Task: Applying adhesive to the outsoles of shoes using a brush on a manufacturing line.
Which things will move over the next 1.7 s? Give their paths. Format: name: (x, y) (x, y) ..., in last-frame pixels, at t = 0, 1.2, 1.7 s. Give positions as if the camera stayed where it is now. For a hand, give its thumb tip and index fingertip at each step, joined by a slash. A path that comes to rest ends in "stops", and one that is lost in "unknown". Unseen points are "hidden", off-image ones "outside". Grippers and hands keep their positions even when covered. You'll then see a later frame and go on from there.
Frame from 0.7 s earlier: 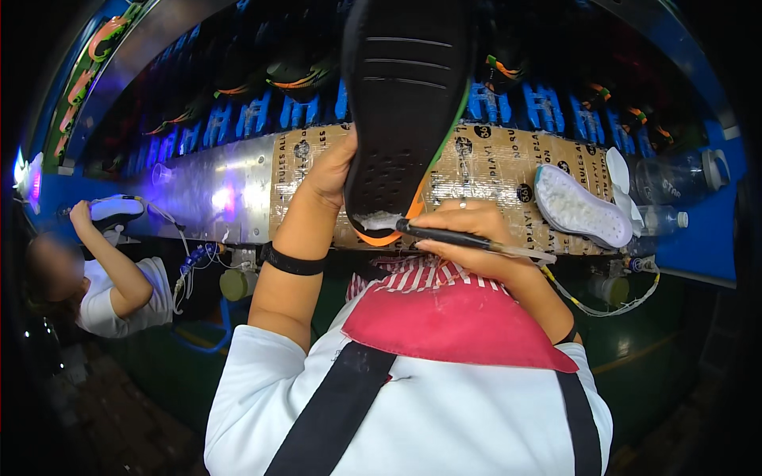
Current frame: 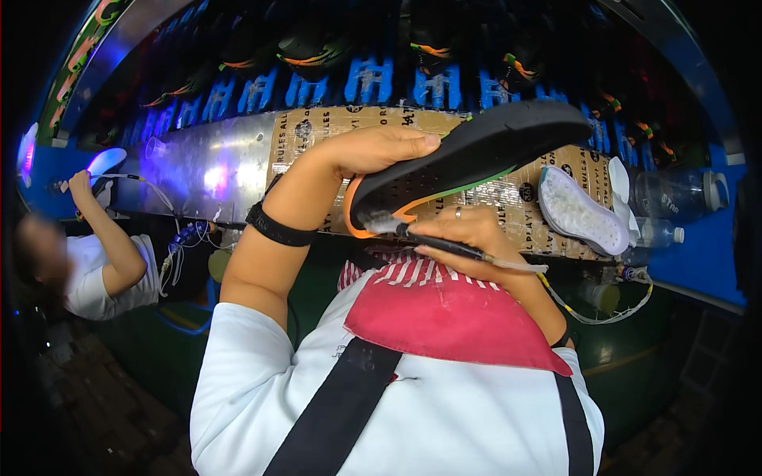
black outsole with orange and green trim: (467, 157) (360, 145) (382, 181)
black glue brush with feed tube: (438, 243) (492, 196) (489, 181)
left hand: (435, 135)/(445, 158) (334, 138)/(373, 122) (346, 169)/(399, 176)
right hand: (428, 249)/(419, 229) (483, 207)/(485, 183) (479, 184)/(479, 169)

